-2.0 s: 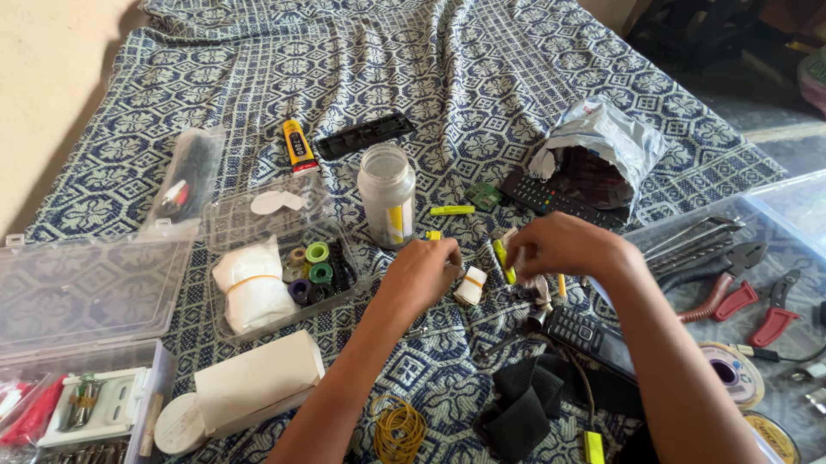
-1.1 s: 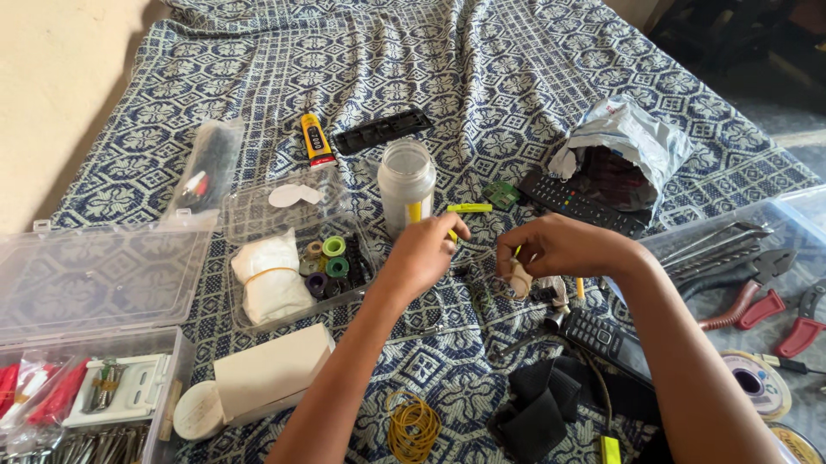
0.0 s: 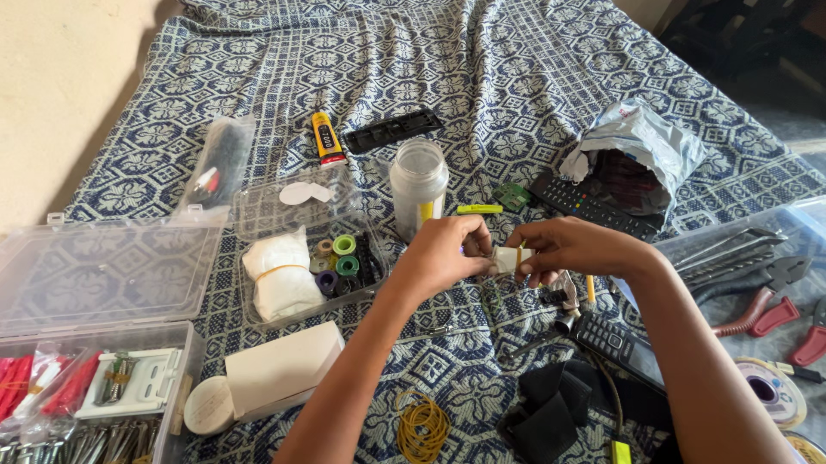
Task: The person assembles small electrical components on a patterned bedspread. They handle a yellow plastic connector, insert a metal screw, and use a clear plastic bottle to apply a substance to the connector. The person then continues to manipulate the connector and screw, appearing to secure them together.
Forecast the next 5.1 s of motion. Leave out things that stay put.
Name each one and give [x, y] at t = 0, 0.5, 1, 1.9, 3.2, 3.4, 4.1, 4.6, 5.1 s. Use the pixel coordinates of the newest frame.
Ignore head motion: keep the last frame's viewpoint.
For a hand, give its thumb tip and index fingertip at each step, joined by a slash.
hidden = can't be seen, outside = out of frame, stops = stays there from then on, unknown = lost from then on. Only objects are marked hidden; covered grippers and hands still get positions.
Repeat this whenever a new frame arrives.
small white bundle tied with a rubber band: [512, 260] [507, 265] [516, 239] [497, 250] [479, 305] stops
small purple cylinder: [462, 250] [463, 243] [464, 234] hidden [455, 323] stops
neon yellow plastic clip half: [533, 269] [533, 269] [533, 269] [533, 269] [535, 232] [491, 200] [445, 211] [407, 289] [363, 398]
neon yellow plastic clip half: [479, 209] [479, 209] [479, 209] [479, 209] [479, 209] [479, 209] [453, 238] [410, 255] [374, 353]
left hand: [495, 270]/[483, 254] [503, 253]/[492, 243] [501, 237]/[501, 229] [480, 251]/[483, 244] [471, 230]/[468, 231] [465, 205]/[460, 207] [444, 189]/[439, 191] [417, 290]/[387, 268] [377, 379]/[369, 368]
right hand: [521, 267]/[510, 262] [515, 272]/[505, 275] [521, 250]/[510, 245] [536, 244]/[527, 228] [529, 224]/[540, 216] [490, 206]/[497, 192] [452, 212]/[462, 207] [428, 249]/[423, 233] [399, 347]/[385, 317]

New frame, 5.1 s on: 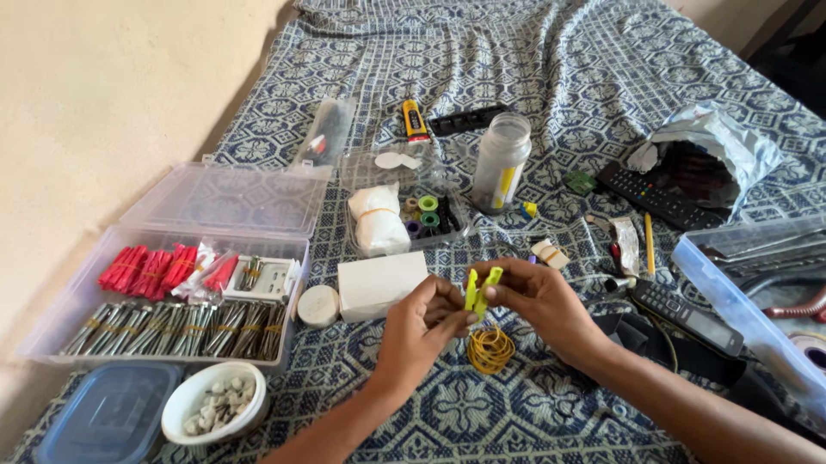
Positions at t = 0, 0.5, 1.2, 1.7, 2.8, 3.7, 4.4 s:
neon yellow plastic clip half: [488, 290] [489, 321] [488, 328] [475, 359] [491, 329] stops
neon yellow plastic clip half: [471, 290] [474, 314] [472, 321] [478, 328] [477, 327] [476, 332] [481, 328]
left hand: [471, 313]/[463, 305] [470, 336]/[465, 330] [468, 342]/[464, 334] [471, 348]/[465, 338] [470, 346]/[464, 339] [472, 352]/[466, 341] [473, 352]/[472, 339]
right hand: [489, 292]/[475, 271] [495, 326]/[488, 300] [497, 332]/[490, 300] [498, 332]/[487, 311] [500, 331]/[494, 310] [496, 338]/[492, 316] [498, 334]/[487, 302]

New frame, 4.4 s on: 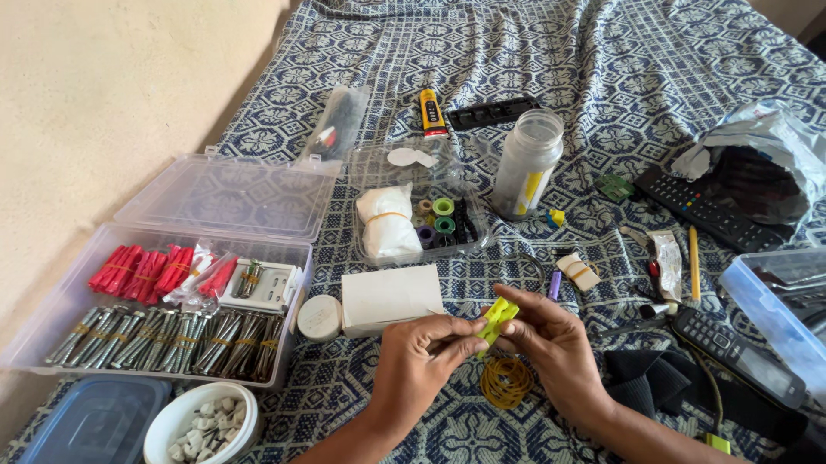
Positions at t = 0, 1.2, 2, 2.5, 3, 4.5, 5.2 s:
neon yellow plastic clip half: [502, 322] [482, 341] [469, 335] [468, 332] [466, 330] [465, 333] [455, 329]
neon yellow plastic clip half: [493, 316] [483, 332] [464, 326] [462, 323] [461, 321] [463, 323] [450, 318]
bunch of yellow rubber bands: [506, 380] [506, 380] [506, 380] [503, 378] [503, 380] [520, 309] [508, 306]
left hand: [482, 342]/[483, 328] [477, 356]/[474, 325] [470, 344]/[467, 323] [471, 341]/[468, 319] [469, 336]/[464, 320] [468, 339]/[458, 318] [462, 332]/[448, 315]
right hand: [510, 323]/[500, 289] [496, 338]/[496, 324] [502, 351]/[512, 335] [508, 357]/[504, 345] [510, 382]/[493, 353] [510, 301]/[507, 289] [490, 317]/[505, 287]

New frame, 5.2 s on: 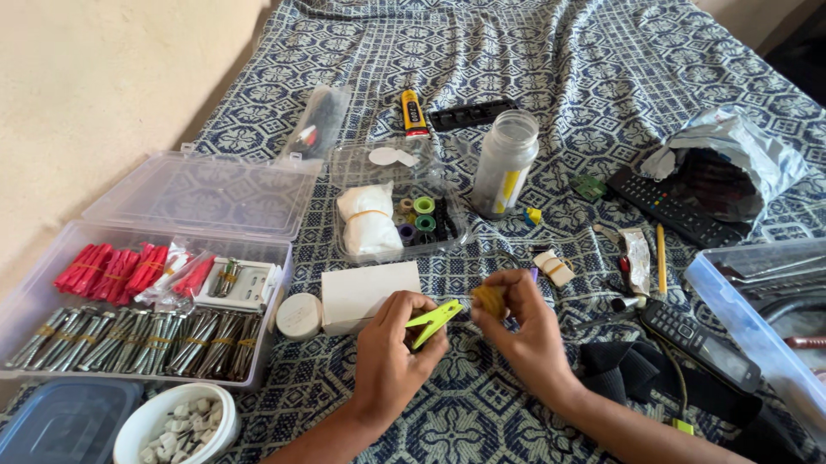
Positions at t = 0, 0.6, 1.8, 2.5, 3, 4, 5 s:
neon yellow plastic clip half: [438, 325] [438, 321] [436, 311] stops
bunch of yellow rubber bands: [489, 302] [478, 303] [477, 305] [487, 301] [479, 306] [471, 362] [470, 362]
left hand: [444, 328]/[430, 311] [446, 323]/[432, 309] [446, 312]/[436, 299] [448, 314]/[438, 300] [449, 317]/[442, 305] [438, 309]/[428, 296] [444, 311]/[434, 300]
right hand: [472, 314]/[486, 284] [471, 318]/[481, 284] [490, 301]/[499, 254] [493, 301]/[520, 236] [488, 310]/[504, 243] [478, 346]/[461, 335] [492, 175]/[530, 97]

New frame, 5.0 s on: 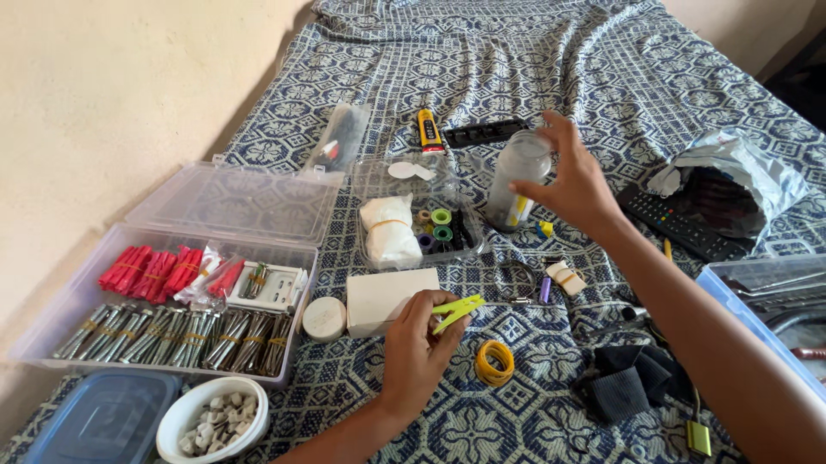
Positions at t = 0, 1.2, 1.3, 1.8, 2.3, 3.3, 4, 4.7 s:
neon yellow plastic clip half: [458, 314] [455, 309] [455, 302] [547, 239] [559, 216] [538, 192] [573, 184] [548, 143]
neon yellow plastic clip half: [457, 305] [453, 300] [453, 291] [544, 232] [556, 211] [537, 188] [569, 177] [547, 136]
clear plastic bottle with yellow label: [518, 180] [523, 256] [524, 263] [559, 286] [555, 262] [567, 228] [614, 210] [557, 209]
left hand: [466, 315]/[455, 305] [464, 312]/[453, 301] [466, 304]/[457, 295] [556, 242]/[540, 228] [568, 226]/[554, 214] [548, 192]/[531, 190] [581, 188]/[568, 180] [559, 143]/[542, 138]
right hand: [510, 188]/[547, 115] [539, 305]/[538, 248] [554, 309]/[542, 248] [629, 328]/[611, 331] [600, 303]/[564, 273] [601, 227]/[614, 239] [691, 174]/[681, 175] [616, 202]/[594, 198]

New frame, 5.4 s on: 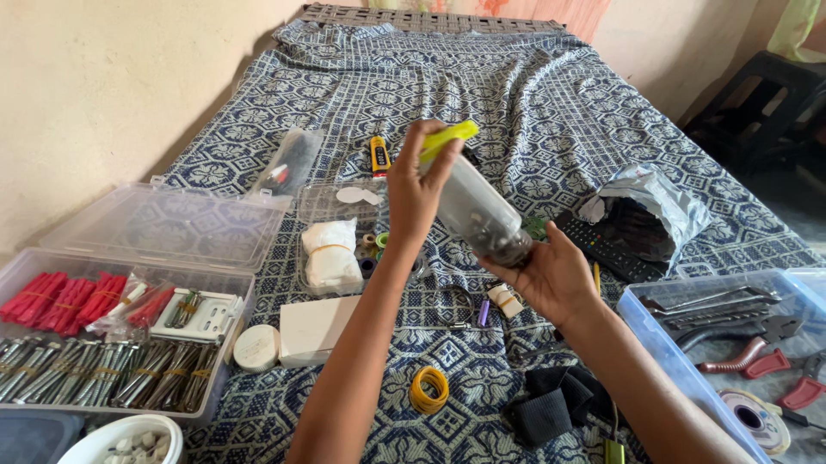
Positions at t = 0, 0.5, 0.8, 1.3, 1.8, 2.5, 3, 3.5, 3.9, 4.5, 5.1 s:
neon yellow plastic clip half: [449, 140] [425, 139] [461, 144] [503, 153] [499, 148] [401, 154] [412, 151] [407, 142] [400, 139] [393, 136] [434, 158]
neon yellow plastic clip half: [448, 134] [422, 133] [459, 138] [502, 146] [499, 141] [400, 149] [411, 147] [405, 138] [398, 135] [390, 132] [432, 154]
clear plastic bottle with yellow label: [475, 209] [461, 206] [481, 217] [497, 223] [498, 220] [458, 205] [457, 211] [448, 216] [440, 217] [448, 208] [478, 209]
handful of dark metal screws: [505, 244] [478, 224] [502, 253] [505, 261] [509, 265] [516, 256] [507, 266] [491, 276] [481, 287] [503, 272] [533, 228]
left hand: [456, 144]/[451, 134] [431, 137]/[418, 134] [467, 149]/[461, 142] [515, 156]/[505, 140] [510, 155]/[498, 138] [402, 151]/[403, 153] [406, 157]/[410, 155] [398, 150]/[405, 141] [388, 145]/[407, 141] [385, 147]/[391, 139] [433, 158]/[432, 162]
right hand: [550, 220]/[499, 235] [538, 236]/[500, 244] [531, 237]/[493, 248] [520, 246]/[486, 252] [522, 246]/[488, 251] [527, 236]/[498, 243] [521, 242]/[490, 248] [506, 251]/[481, 253] [496, 260]/[470, 265] [526, 238]/[487, 252] [519, 233]/[533, 223]

